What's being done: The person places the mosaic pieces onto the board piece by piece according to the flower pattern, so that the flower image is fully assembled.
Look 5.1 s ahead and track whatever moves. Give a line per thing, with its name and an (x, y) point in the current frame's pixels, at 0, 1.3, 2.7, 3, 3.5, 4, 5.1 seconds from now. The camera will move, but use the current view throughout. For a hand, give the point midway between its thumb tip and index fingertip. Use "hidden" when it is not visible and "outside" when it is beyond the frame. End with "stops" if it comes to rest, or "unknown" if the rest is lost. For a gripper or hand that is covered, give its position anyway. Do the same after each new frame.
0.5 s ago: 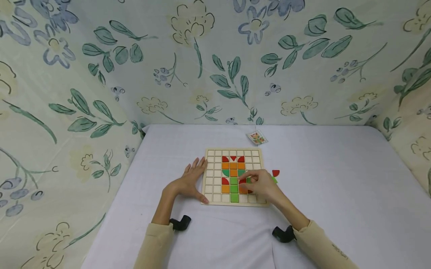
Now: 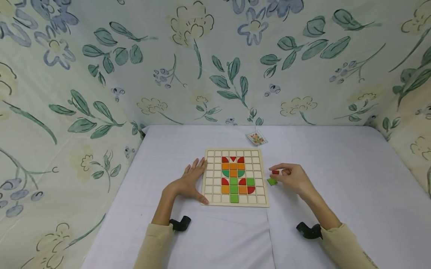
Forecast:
green square mosaic piece: (272, 182) (271, 181) (253, 177) (233, 181) (220, 181) (219, 181) (217, 181)
right hand: (275, 174) (278, 182) (257, 178) (238, 182) (224, 182) (223, 182) (241, 175)

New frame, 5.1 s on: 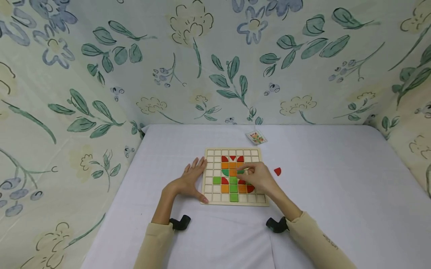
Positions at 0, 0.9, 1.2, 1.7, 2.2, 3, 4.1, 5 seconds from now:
red quarter-circle mosaic piece: (277, 171) (277, 171) (274, 169) (274, 169) (273, 169) (273, 169) (265, 167) (219, 187)
right hand: (241, 174) (283, 172) (281, 170) (278, 171) (279, 169) (279, 170) (271, 170) (223, 190)

